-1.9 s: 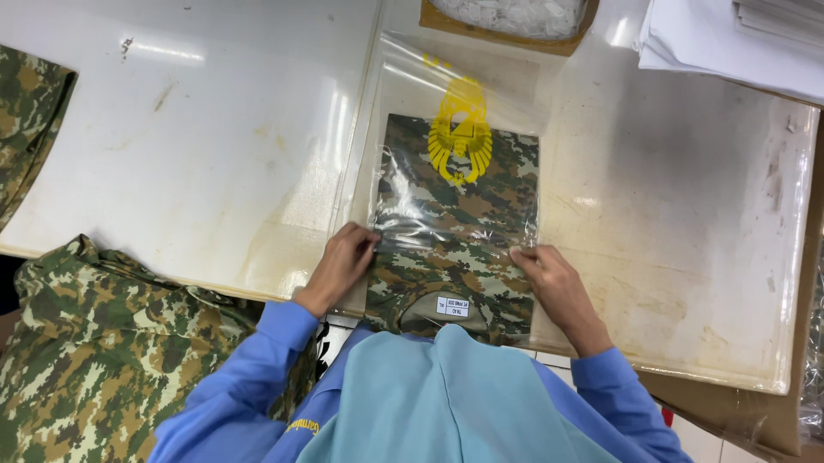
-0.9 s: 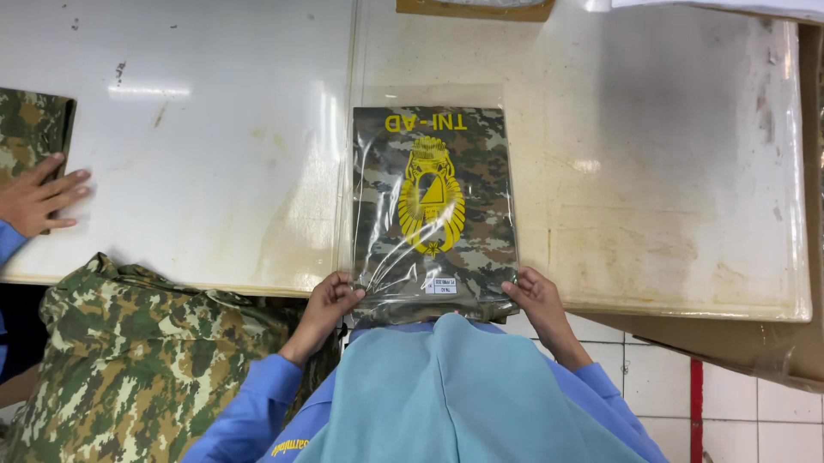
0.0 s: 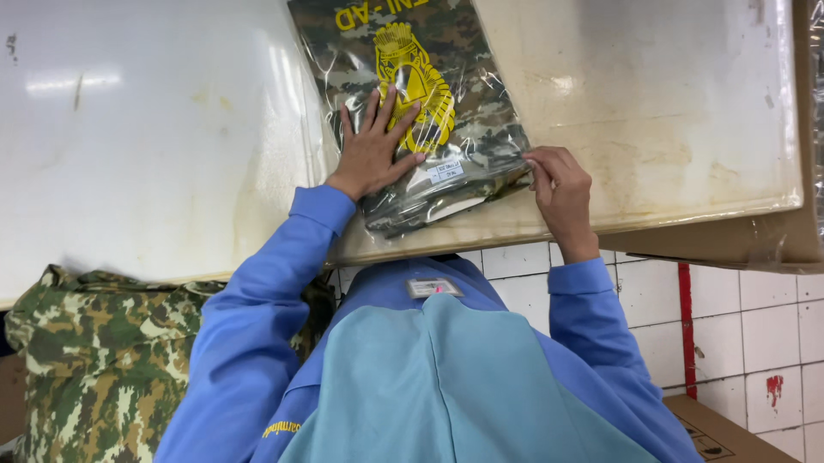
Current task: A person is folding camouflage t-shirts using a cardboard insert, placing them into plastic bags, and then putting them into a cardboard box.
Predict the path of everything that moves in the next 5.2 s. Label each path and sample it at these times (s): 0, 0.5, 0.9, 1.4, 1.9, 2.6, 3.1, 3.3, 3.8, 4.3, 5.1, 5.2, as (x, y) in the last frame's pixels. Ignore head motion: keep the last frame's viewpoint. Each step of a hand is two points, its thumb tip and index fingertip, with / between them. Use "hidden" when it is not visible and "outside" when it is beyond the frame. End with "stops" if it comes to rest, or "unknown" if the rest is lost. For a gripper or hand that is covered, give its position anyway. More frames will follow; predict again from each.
folded camouflage t-shirt with size label: (409, 103) (426, 102) (444, 93) (400, 94) (400, 94) (453, 117) outside outside outside hidden hidden hidden
clear plastic bag with yellow emblem: (409, 103) (416, 109) (427, 106) (433, 109) (413, 87) (449, 123) outside outside outside hidden hidden hidden
camouflage t-shirt: (116, 367) (116, 367) (116, 367) (116, 367) (116, 367) (116, 367) (116, 367) (116, 367) (116, 367) (116, 367) outside outside
left hand: (426, 162)/(421, 113) (442, 166)/(434, 117) (438, 163)/(431, 116) (398, 255)/(362, 218) (403, 278)/(378, 238) (473, 302)/(477, 285) (527, 254)/(527, 240) (600, 247)/(596, 232) (613, 242)/(603, 228) (407, 267)/(390, 257) (198, 371)/(196, 373) (196, 390)/(190, 385)
right hand: (528, 171)/(521, 166) (536, 156)/(542, 156) (547, 225)/(543, 206) (472, 250)/(453, 241) (440, 233)/(426, 213) (512, 204)/(504, 202) outside outside outside (748, 80)/(779, 35) (248, 349)/(207, 326) (242, 349)/(236, 344)

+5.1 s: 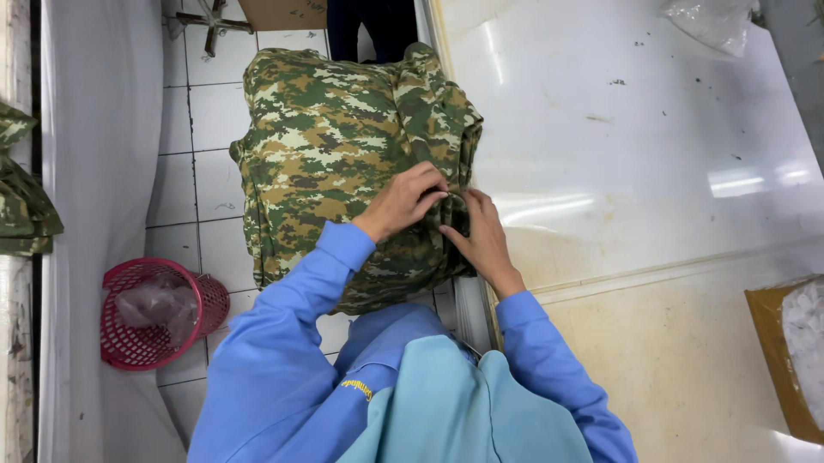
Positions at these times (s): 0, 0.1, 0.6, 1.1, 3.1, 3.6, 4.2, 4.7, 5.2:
camouflage t-shirt: (348, 167) (349, 167) (439, 188) (656, 396) hidden hidden (670, 421) (630, 400) (614, 395)
left hand: (447, 200)/(445, 198) (441, 201)/(444, 196) (423, 176)/(422, 151) (537, 312)/(547, 268) unknown
right hand: (443, 231)/(463, 200) (441, 226)/(440, 219) (639, 225)/(637, 208) outside unknown

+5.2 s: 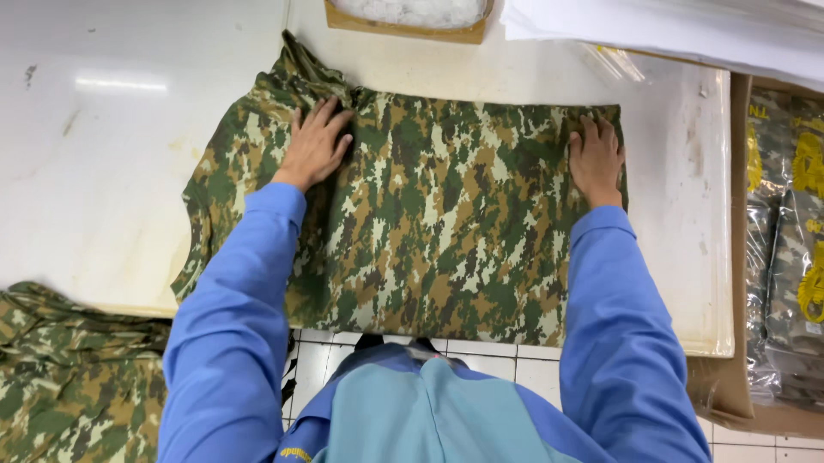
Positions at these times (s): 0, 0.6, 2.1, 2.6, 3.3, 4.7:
camouflage t-shirt: (418, 212) (425, 233) (414, 206) stops
white cardboard insert: hidden hidden hidden (357, 295) (303, 247) (282, 244)
left hand: (350, 145)/(351, 122) (355, 123)/(355, 93) (214, 328)/(188, 296) (314, 348)/(318, 291) (209, 325)/(199, 299) (179, 330)/(152, 313)

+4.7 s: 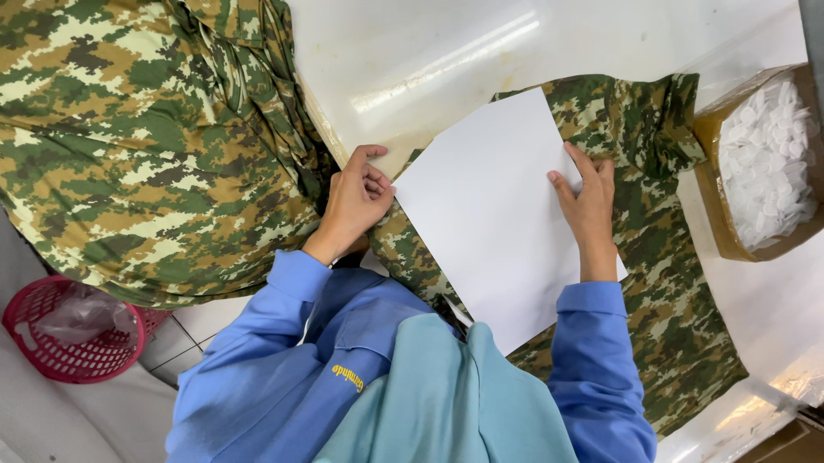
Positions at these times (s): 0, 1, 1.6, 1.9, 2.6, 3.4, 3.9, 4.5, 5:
camouflage t-shirt: (573, 264) (573, 264) (590, 322) (589, 294) (561, 311) (539, 268) (537, 266) (540, 268) (531, 273)
white cardboard insert: (502, 216) (500, 212) (501, 223) (460, 124) stops
left hand: (392, 199)/(384, 161) (369, 226)/(346, 193) (429, 295)/(428, 302) (538, 193)/(545, 182) (512, 271)/(553, 252) (542, 285)/(543, 283) (536, 286)/(544, 289) (658, 145)/(679, 139) (692, 113)/(671, 98)
right hand: (555, 180)/(569, 156) (569, 211)/(594, 177) (533, 307)/(539, 265) (571, 306)/(558, 297) (527, 368)/(556, 363) outside outside (727, 410)/(745, 391) (725, 379)/(745, 371)

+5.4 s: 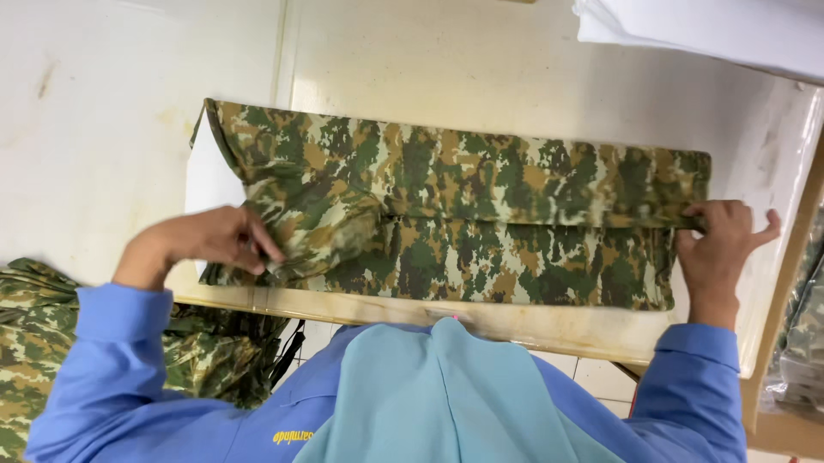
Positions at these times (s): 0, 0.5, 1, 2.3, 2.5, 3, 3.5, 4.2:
camouflage t-shirt: (451, 212) (448, 226) (458, 227) (361, 230) (334, 229) (326, 236) (360, 227) (368, 229)
left hand: (265, 279)/(284, 274) (413, 215)/(423, 209) (517, 208)/(534, 175) (246, 257)/(247, 232) (245, 243)/(243, 230) (239, 225)/(241, 236) (228, 221)/(236, 227) (229, 222)/(232, 219)
right hand: (691, 236)/(692, 223) (696, 245)/(682, 248) (503, 201)/(511, 167) (280, 258)/(277, 255) (270, 273)/(268, 275) (242, 238)/(236, 223) (250, 253)/(235, 240) outside

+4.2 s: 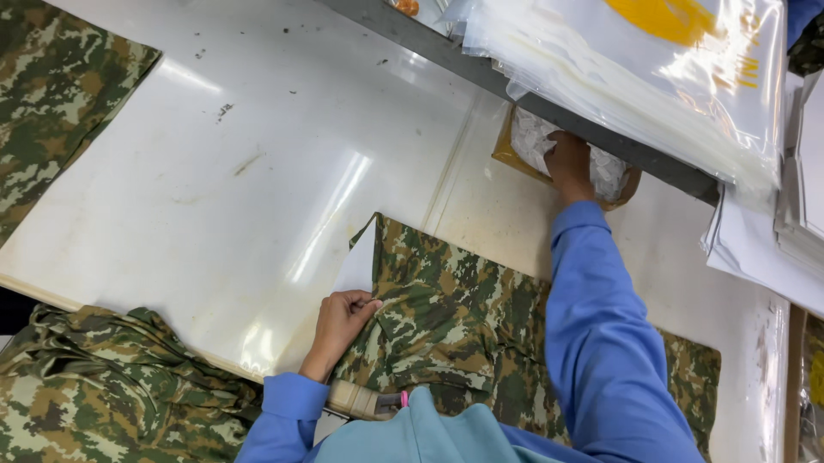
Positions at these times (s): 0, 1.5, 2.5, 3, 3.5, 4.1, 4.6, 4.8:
camouflage t-shirt: (515, 347) (491, 341) (532, 351) (510, 350) (552, 360) (537, 363) (558, 367) (555, 365)
left hand: (380, 312)/(379, 310) (373, 314)/(373, 310) (531, 376)/(546, 363) (529, 375)/(528, 372) (647, 414)/(654, 402) (703, 367)/(676, 356) (708, 360)/(707, 343) (718, 453)/(731, 461)
right hand: (555, 156)/(552, 143) (380, 302)/(372, 316) (532, 417)/(530, 391) (608, 423)/(607, 398) (695, 425)/(714, 433) (688, 458)/(692, 434) outside outside

